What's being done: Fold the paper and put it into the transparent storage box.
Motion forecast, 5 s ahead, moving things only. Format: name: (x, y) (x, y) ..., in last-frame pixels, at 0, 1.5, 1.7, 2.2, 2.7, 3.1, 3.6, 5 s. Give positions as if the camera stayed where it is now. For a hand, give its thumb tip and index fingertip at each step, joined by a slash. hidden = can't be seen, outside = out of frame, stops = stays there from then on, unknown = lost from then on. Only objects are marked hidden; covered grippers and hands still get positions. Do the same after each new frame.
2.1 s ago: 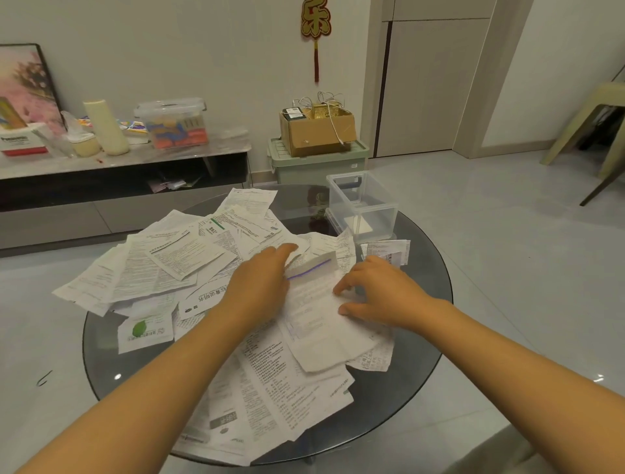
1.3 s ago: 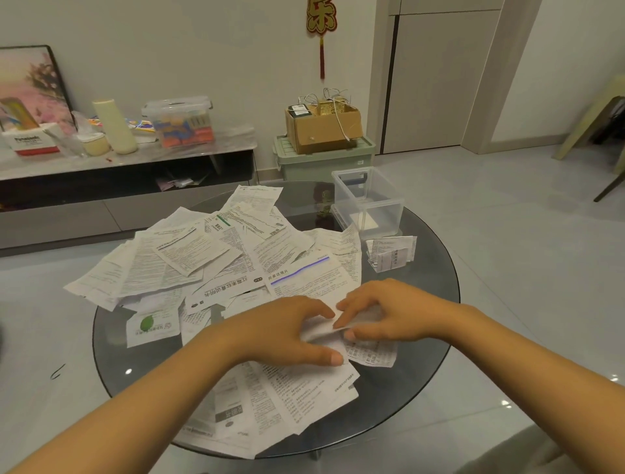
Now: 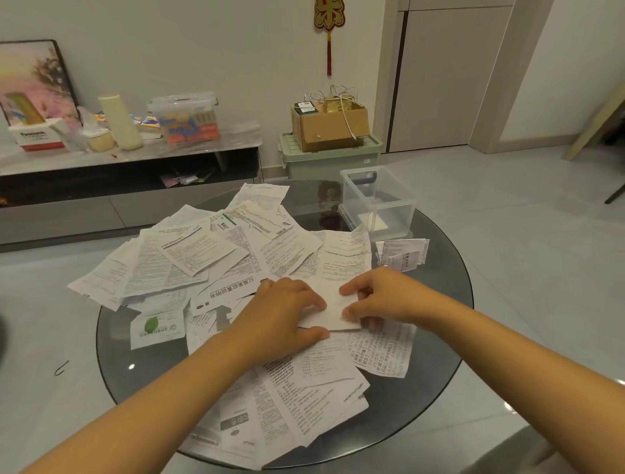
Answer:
white leaflet with blue stripe: (330, 305) (296, 321) (309, 309) (319, 301) (313, 308) (354, 266) (411, 262) hidden
white leaflet with green leaf logo: (327, 360) (327, 360) (327, 360) (327, 360) (327, 360) (327, 360) (327, 360) (384, 332)
left hand: (336, 328)/(334, 296) (289, 320)/(316, 304) (301, 315)/(312, 306) (311, 302)/(312, 284) (324, 321)/(325, 296) (351, 267)/(354, 273) (388, 271)/(388, 246) (377, 317)/(368, 280)
right hand: (341, 313)/(336, 290) (302, 312)/(305, 301) (298, 322)/(307, 305) (319, 306)/(317, 279) (320, 309)/(315, 296) (364, 263)/(356, 265) (426, 259)/(408, 256) (378, 296)/(372, 276)

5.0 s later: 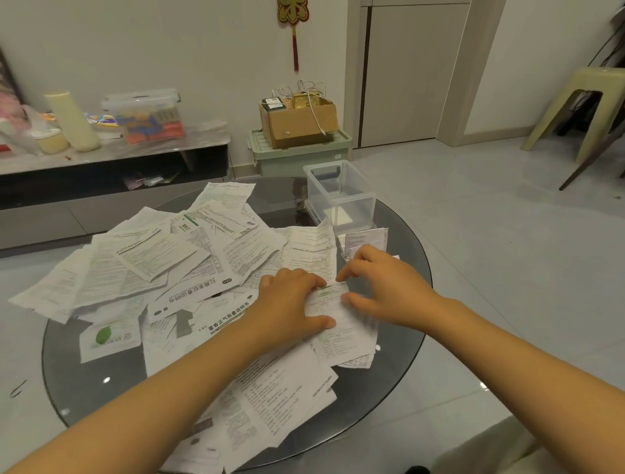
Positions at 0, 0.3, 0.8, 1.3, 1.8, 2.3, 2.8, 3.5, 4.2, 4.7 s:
white leaflet with green leaf logo: (344, 325) (326, 313) (324, 324) (317, 327) (311, 318) (310, 327) (326, 307) (383, 277) (374, 258) (375, 261)
left hand: (339, 311)/(329, 275) (316, 292)/(314, 290) (318, 316)/(312, 313) (314, 328)/(311, 306) (300, 324)/(311, 321) (315, 340)/(313, 317) (326, 309)/(320, 305) (386, 281)/(370, 256) (369, 260)/(373, 259) (367, 260)/(360, 251)
right hand: (338, 290)/(333, 271) (329, 292)/(326, 281) (333, 294)/(310, 295) (318, 318)/(310, 299) (327, 315)/(314, 307) (322, 318)/(313, 308) (336, 299)/(339, 296) (392, 272)/(393, 266) (387, 258)/(382, 253) (381, 255)/(382, 243)

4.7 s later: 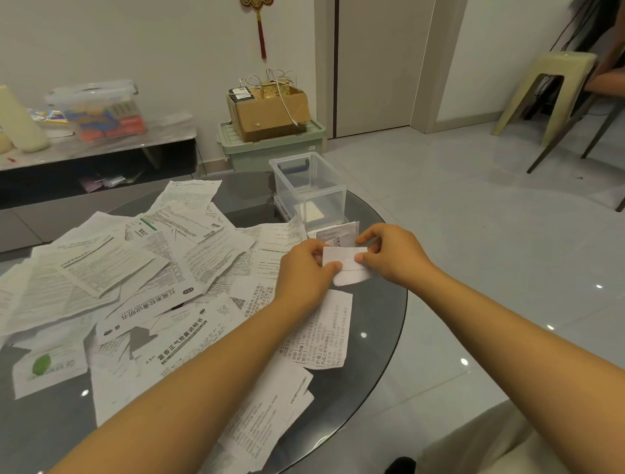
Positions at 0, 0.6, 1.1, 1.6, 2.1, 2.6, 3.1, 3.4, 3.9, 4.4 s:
white leaflet with green leaf logo: (345, 261) (334, 256) (327, 262) stops
white leaflet with QR codes: (322, 330) (322, 330) (300, 336) (266, 304) (249, 315) (237, 312) (241, 296) (251, 299) (253, 314) (254, 313)
left hand: (339, 257)/(333, 248) (314, 258)/(300, 249) (296, 338)/(300, 312) (269, 331)/(275, 293) (247, 346)/(253, 288) (247, 306)/(250, 301) (249, 310)/(227, 252) (251, 309)/(251, 263) (260, 297)/(258, 303) (255, 305)/(257, 269)
right hand: (354, 251)/(355, 238) (340, 247)/(339, 226) (314, 323)/(303, 298) (289, 351)/(274, 312) (277, 344)/(273, 329) (265, 293)/(263, 278) (273, 306)/(262, 281) (277, 307)/(263, 286) (272, 300)/(271, 300) (276, 304)/(264, 281)

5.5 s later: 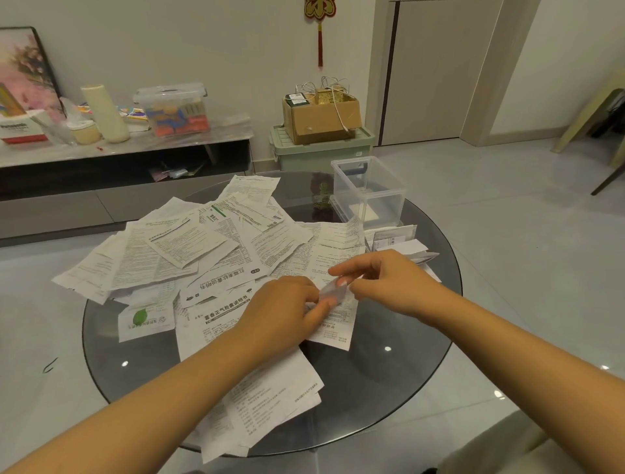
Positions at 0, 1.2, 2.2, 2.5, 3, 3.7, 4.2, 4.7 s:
white leaflet with blue stripe: (430, 273) (430, 273) (430, 273) (420, 272) (392, 273) hidden hidden hidden
white leaflet with green leaf logo: (408, 249) (408, 249) (433, 239) (439, 240) (411, 250) (409, 270) (417, 250) (414, 241)
white leaflet with QR codes: (333, 293) (331, 286) (423, 271) (427, 271) (416, 245) (389, 284) (414, 280) (399, 273)
left hand: (338, 296)/(321, 314) (332, 285)/(331, 257) (408, 263)/(403, 247) (402, 244)/(400, 247) (374, 246)/(379, 248) (377, 269)/(377, 244) (391, 269)/(392, 246) (377, 243)/(382, 246)
right hand: (349, 282)/(325, 270) (332, 280)/(336, 279) (431, 258)/(426, 254) (434, 259)/(432, 256) (421, 237)/(421, 240) (384, 282)/(386, 259) (416, 277)/(418, 269) (404, 270)/(404, 265)

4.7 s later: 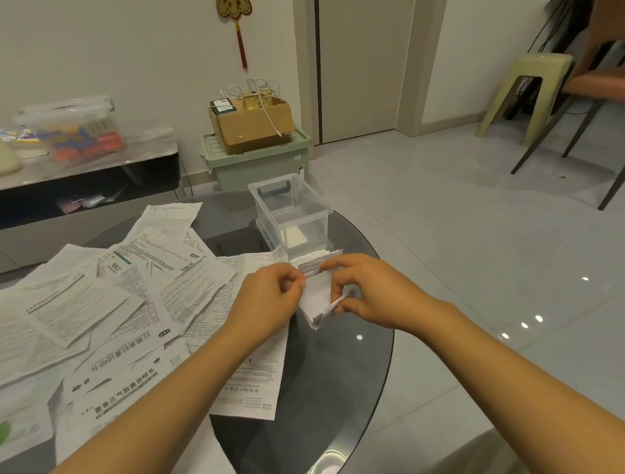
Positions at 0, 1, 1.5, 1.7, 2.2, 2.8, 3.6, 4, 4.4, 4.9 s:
bunch of folded white leaflets: (316, 262) (319, 273) (315, 273) (311, 273) (306, 280) (312, 273) (307, 271) (307, 271) (313, 275) (326, 276)
left hand: (301, 278)/(307, 280) (304, 275)/(305, 272) (301, 272)/(310, 268) (295, 273)/(305, 265) (300, 274)/(293, 242) (298, 270)/(309, 251) (287, 271)/(284, 265) (292, 273)/(294, 261) (306, 268)/(307, 252) (321, 279)/(327, 252)
right hand: (331, 305)/(331, 299) (331, 284)/(332, 280) (324, 273)/(323, 263) (324, 274)/(315, 259) (307, 282)/(298, 259) (323, 269)/(309, 257) (326, 268)/(322, 258) (315, 272)/(323, 265) (308, 280)/(329, 268) (316, 285)/(318, 263)

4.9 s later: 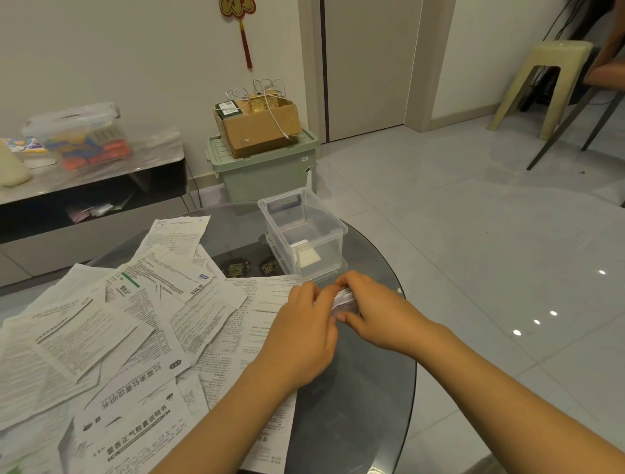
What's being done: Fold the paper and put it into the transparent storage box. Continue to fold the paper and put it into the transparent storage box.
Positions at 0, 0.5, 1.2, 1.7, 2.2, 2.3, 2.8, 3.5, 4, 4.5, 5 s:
bunch of folded white leaflets: (342, 300) (337, 299) (332, 297) (319, 286) (305, 252) (303, 229) (307, 231) (308, 230) (297, 235) (303, 241) (303, 241)
left hand: (337, 306)/(342, 275) (340, 305)/(341, 271) (329, 297)/(333, 274) (313, 291)/(326, 280) (300, 246)/(300, 231) (295, 224)/(289, 200) (294, 224)/(294, 217) (289, 225)/(294, 226) (277, 231)/(276, 215) (234, 348)/(229, 321) (207, 404)/(213, 365)
right hand: (332, 311)/(333, 286) (336, 299)/(340, 291) (337, 294)/(330, 282) (330, 283)/(314, 265) (319, 242)/(313, 241) (317, 219)/(312, 219) (326, 216)/(320, 212) (317, 219)/(323, 201) (306, 216)/(306, 206) (257, 325)/(254, 312) (229, 381)/(224, 370)

